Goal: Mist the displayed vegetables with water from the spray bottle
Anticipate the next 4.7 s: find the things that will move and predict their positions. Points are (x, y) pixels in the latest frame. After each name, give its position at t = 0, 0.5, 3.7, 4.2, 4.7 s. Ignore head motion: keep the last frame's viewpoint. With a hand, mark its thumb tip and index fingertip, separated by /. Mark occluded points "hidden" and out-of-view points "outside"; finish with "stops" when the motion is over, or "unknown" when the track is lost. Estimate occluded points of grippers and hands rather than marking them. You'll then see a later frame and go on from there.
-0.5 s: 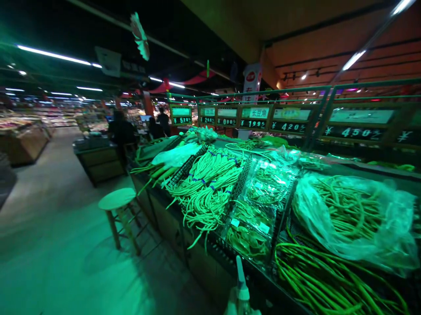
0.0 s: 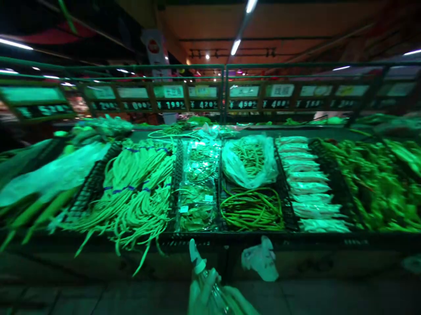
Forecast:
clear plastic spray bottle: (210, 296) (326, 296) outside outside outside

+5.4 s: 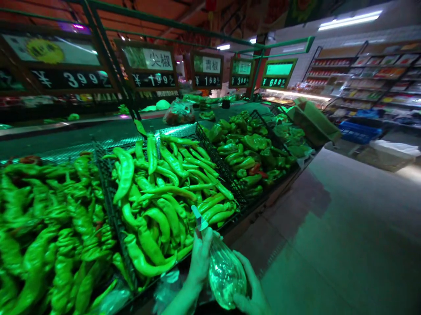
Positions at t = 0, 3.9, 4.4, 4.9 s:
clear plastic spray bottle: (224, 270) (349, 166) (325, 149) (326, 144)
left hand: (211, 230)/(211, 232) (338, 152)/(332, 156) (316, 137)/(310, 142) (321, 131)/(315, 135)

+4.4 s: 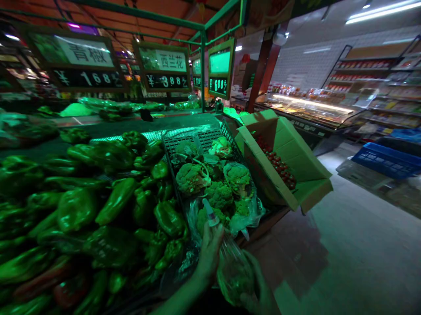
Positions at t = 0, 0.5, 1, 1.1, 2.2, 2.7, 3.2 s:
clear plastic spray bottle: (232, 267) (260, 235) (275, 217) (276, 216) (364, 235) (360, 221) (354, 191)
left hand: (221, 225)/(220, 226) (255, 200)/(251, 202) (264, 187)/(258, 192) (267, 187)/(260, 191) (345, 204)/(331, 203) (343, 192)/(327, 194) (344, 167)/(332, 171)
right hand: (247, 294)/(242, 252) (273, 255)/(273, 234) (291, 230)/(279, 212) (294, 229)/(280, 210) unknown

